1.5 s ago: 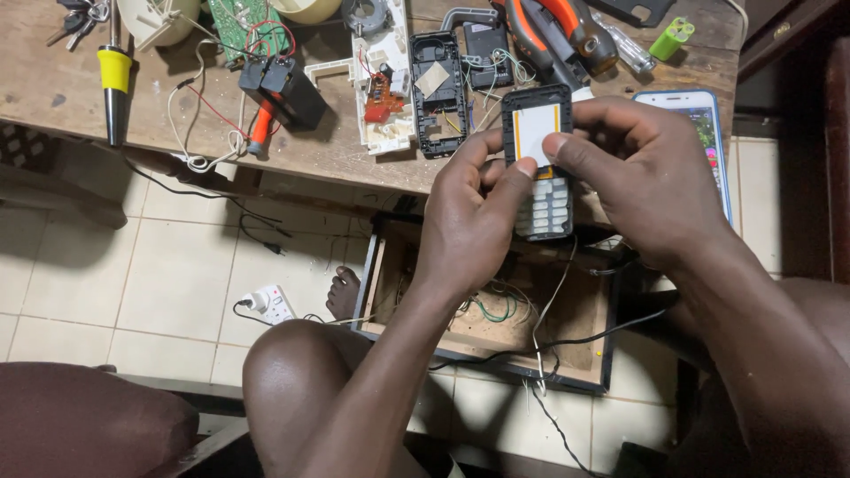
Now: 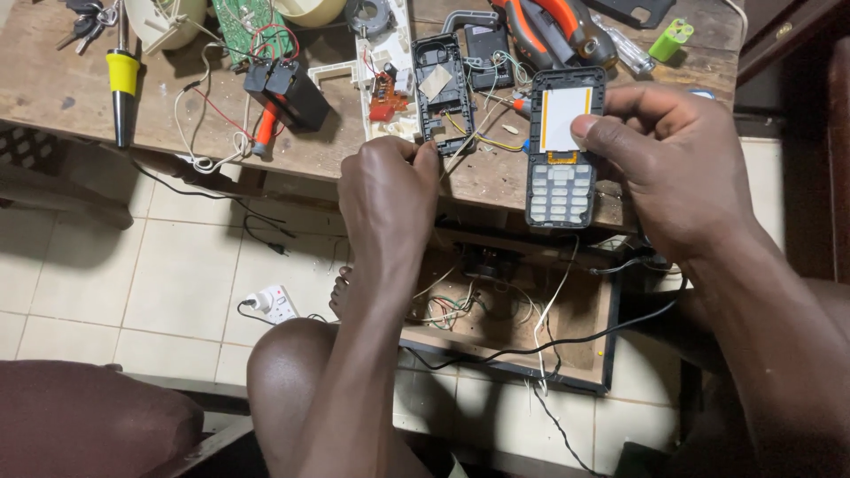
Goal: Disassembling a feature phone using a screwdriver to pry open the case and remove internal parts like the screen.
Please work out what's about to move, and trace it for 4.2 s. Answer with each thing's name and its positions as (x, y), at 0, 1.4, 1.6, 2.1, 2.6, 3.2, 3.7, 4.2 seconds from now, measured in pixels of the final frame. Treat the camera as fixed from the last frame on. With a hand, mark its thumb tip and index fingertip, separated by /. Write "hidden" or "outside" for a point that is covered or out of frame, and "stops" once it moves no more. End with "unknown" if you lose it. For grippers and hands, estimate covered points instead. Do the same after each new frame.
phone front half with keypad and screen: (563, 149) (564, 152) (563, 152) (562, 154) (563, 155) (546, 167) (536, 172) (555, 146)
black phone back housing: (444, 93) (475, 88) (477, 87) (474, 85) (480, 75) (446, 47) (414, 86) (463, 111)
left hand: (427, 148)/(425, 194) (448, 134)/(446, 139) (447, 134)/(443, 138) (463, 128)/(439, 139) (447, 110)/(447, 120) (437, 104)/(423, 118) (450, 143)/(446, 112) (528, 152)/(489, 112)
right hand: (575, 126)/(580, 111) (574, 129)/(573, 113) (573, 129)/(574, 114) (573, 131)/(571, 116) (574, 131)/(574, 116) (556, 145)/(556, 132) (546, 144)/(542, 133) (569, 120)/(562, 102)

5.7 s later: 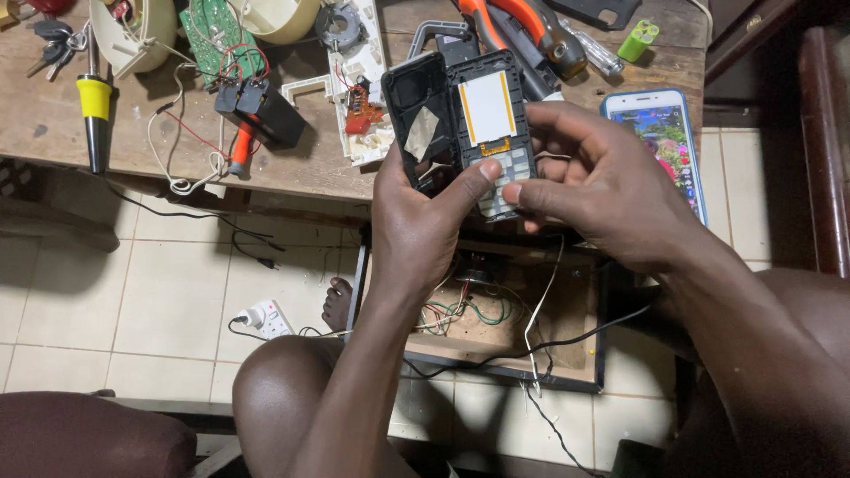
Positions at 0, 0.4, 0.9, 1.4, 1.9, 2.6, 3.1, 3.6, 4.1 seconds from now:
phone front half with keypad and screen: (493, 138) (494, 140) (494, 147) (491, 150) (495, 152) (477, 180) (488, 187) stops
black phone back housing: (421, 127) (425, 129) (417, 132) (430, 137) (430, 138) (391, 130) (399, 131) (379, 128) (389, 125)
left hand: (493, 163)/(459, 121) (488, 155)/(463, 122) (473, 150)/(459, 129) (469, 153)/(456, 129) (471, 154)/(458, 130) (444, 142)/(433, 125) (459, 149)/(442, 154) (447, 150)/(430, 142) (446, 143)/(433, 136)
right hand: (505, 193)/(497, 124) (499, 198)/(489, 127) (547, 116)/(499, 128) (519, 136)/(478, 120) (528, 130)/(485, 125) (502, 148)/(466, 146) (490, 164)/(501, 202) (524, 135)/(451, 166) (516, 139)/(451, 162)

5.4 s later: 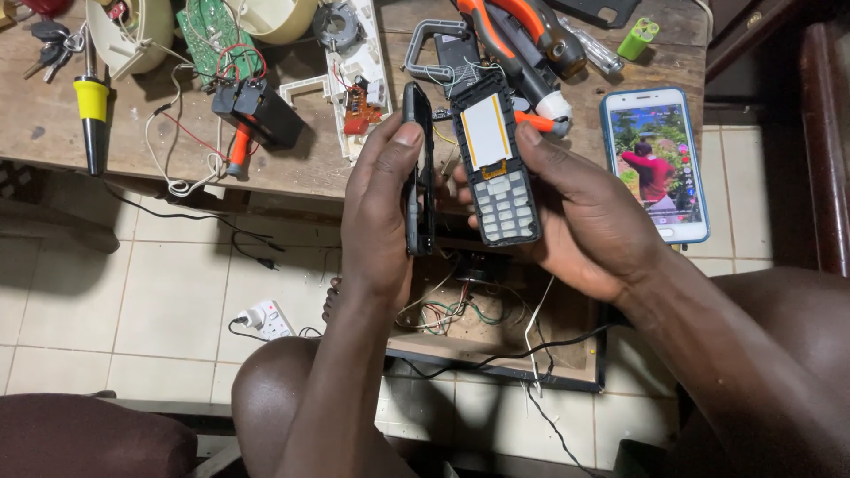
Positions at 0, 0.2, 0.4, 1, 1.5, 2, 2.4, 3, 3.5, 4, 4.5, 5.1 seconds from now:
phone front half with keypad and screen: (494, 162) (487, 169) (485, 173) (493, 169) (487, 178) (485, 186) (485, 188) (478, 189) (477, 190) (475, 191) (480, 188) (482, 187)
black phone back housing: (420, 169) (421, 169) (427, 171) (423, 169) (442, 176) (461, 181) (469, 183) (469, 186) (468, 187) (468, 188) (475, 185) (475, 184)
left hand: (410, 137)/(414, 112) (415, 136)/(426, 106) (424, 138)/(427, 105) (396, 133)/(444, 150) (448, 147)/(448, 111) (471, 154)/(462, 114) (473, 158)/(455, 115) (464, 160)/(454, 124) (461, 161)/(453, 125) (468, 165)/(457, 120) (472, 182)/(450, 127) (472, 173)/(453, 126)
right hand: (519, 135)/(472, 139) (511, 145)/(464, 144) (507, 151)/(468, 139) (514, 145)/(468, 147) (502, 161)/(479, 159) (493, 168)/(463, 162) (491, 171)/(455, 159) (484, 177)/(451, 156) (483, 177)/(451, 154) (477, 186)/(459, 147) (483, 204)/(470, 150) (476, 208)/(467, 146)

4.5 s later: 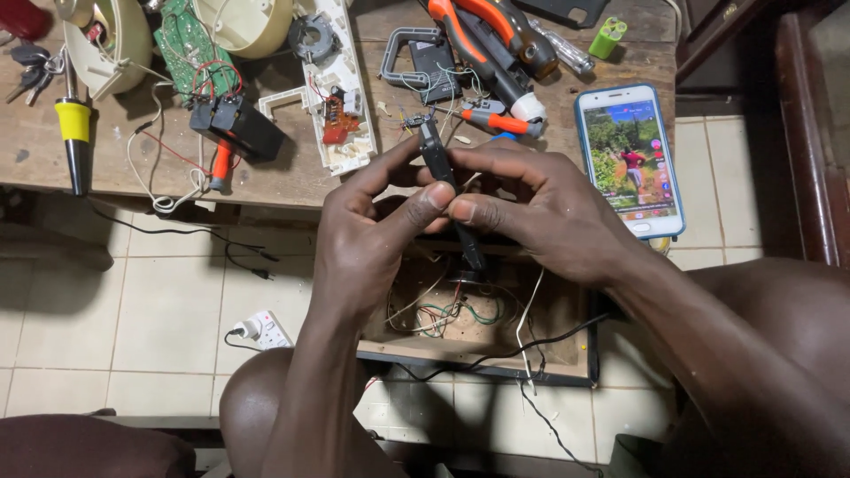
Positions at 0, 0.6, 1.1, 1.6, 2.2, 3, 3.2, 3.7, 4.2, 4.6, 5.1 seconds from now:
phone front half with keypad and screen: (454, 194) (456, 193) (448, 197) (447, 197) (441, 198) (454, 211) (453, 214) (459, 226) (473, 226) (470, 216) (442, 192)
black phone back housing: (449, 191) (449, 191) (442, 195) (442, 194) (437, 196) (453, 207) (452, 210) (458, 223) (472, 223) (468, 213) (437, 192)
left hand: (443, 189)/(423, 135) (443, 181)/(425, 134) (450, 184)/(425, 136) (453, 185)/(430, 136) (451, 185)/(418, 134) (421, 167)/(422, 148) (417, 165)/(418, 149) (432, 174)/(432, 163) (440, 174)/(445, 159) (431, 170)/(430, 153) (399, 161)/(398, 160)
right hand: (457, 210)/(445, 157) (450, 214)/(440, 153) (452, 221)/(436, 157) (455, 225)/(440, 152) (448, 221)/(438, 128) (463, 204)/(432, 170) (462, 203)/(433, 188) (465, 170)/(462, 192) (468, 166)/(504, 204) (464, 166)/(460, 190) (481, 175)/(467, 162)

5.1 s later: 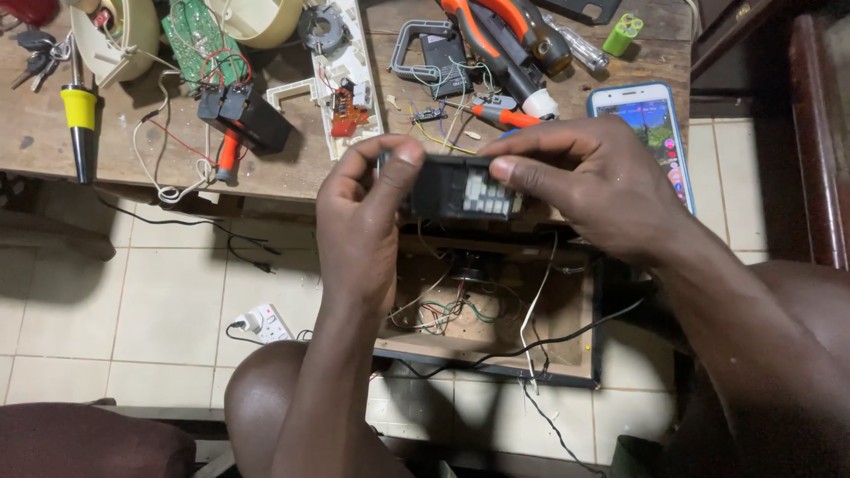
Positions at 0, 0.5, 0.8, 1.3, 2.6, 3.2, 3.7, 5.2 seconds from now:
phone front half with keypad and screen: (454, 186) (462, 192) (472, 201) (477, 207) (458, 189) (447, 180) (426, 168) (518, 90)
black phone back housing: (449, 186) (458, 193) (469, 202) (474, 210) (454, 193) (443, 183) (424, 171) (518, 90)
left hand: (412, 153)/(411, 152) (435, 161)/(431, 161) (450, 176)/(433, 182) (463, 176)/(470, 167) (435, 152)/(432, 134) (411, 146)/(405, 129) (432, 149)/(374, 99) (429, 236)/(422, 263)
right hand: (495, 169)/(480, 156) (504, 158)/(493, 149) (511, 165)/(494, 141) (499, 185)/(485, 150) (474, 195)/(473, 175) (472, 193)/(470, 172) (467, 190)/(468, 169) (553, 90)/(550, 91)

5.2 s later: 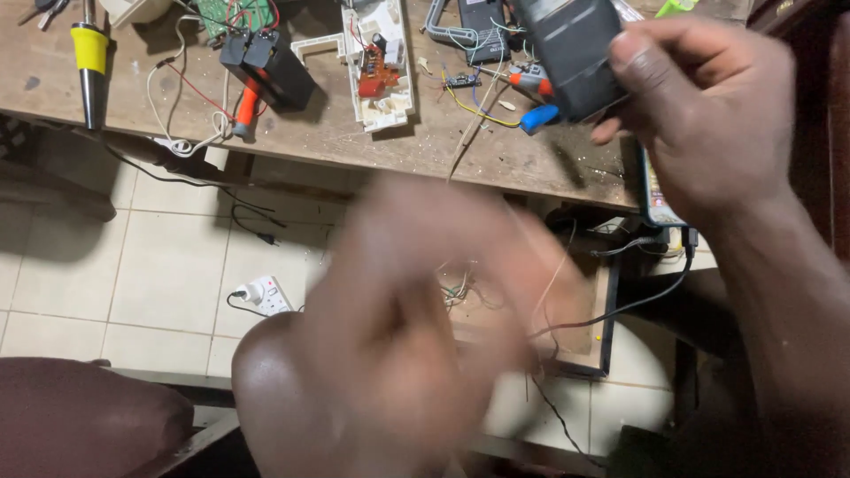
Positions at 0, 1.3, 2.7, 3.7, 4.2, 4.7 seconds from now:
phone front half with keypad and screen: (571, 46) (404, 120) (460, 120) (437, 125) (440, 128) (442, 133)
black phone back housing: (571, 46) (404, 120) (462, 123) (438, 128) stops
orange and grey screwdriver: (530, 82) (558, 79) (643, 53) (693, 25) (629, 70) (577, 102)
left hand: (491, 177)/(481, 205) (353, 81)/(419, 86) (527, 119)/(498, 105) (474, 107)/(462, 106) (456, 96)/(457, 95) (441, 87)/(454, 95)
right hand: (613, 46)/(605, 49) (595, 93)/(603, 86) (679, 29)/(691, 9) outside/(702, 6) (642, 44)/(655, 14) (580, 85)/(592, 61)

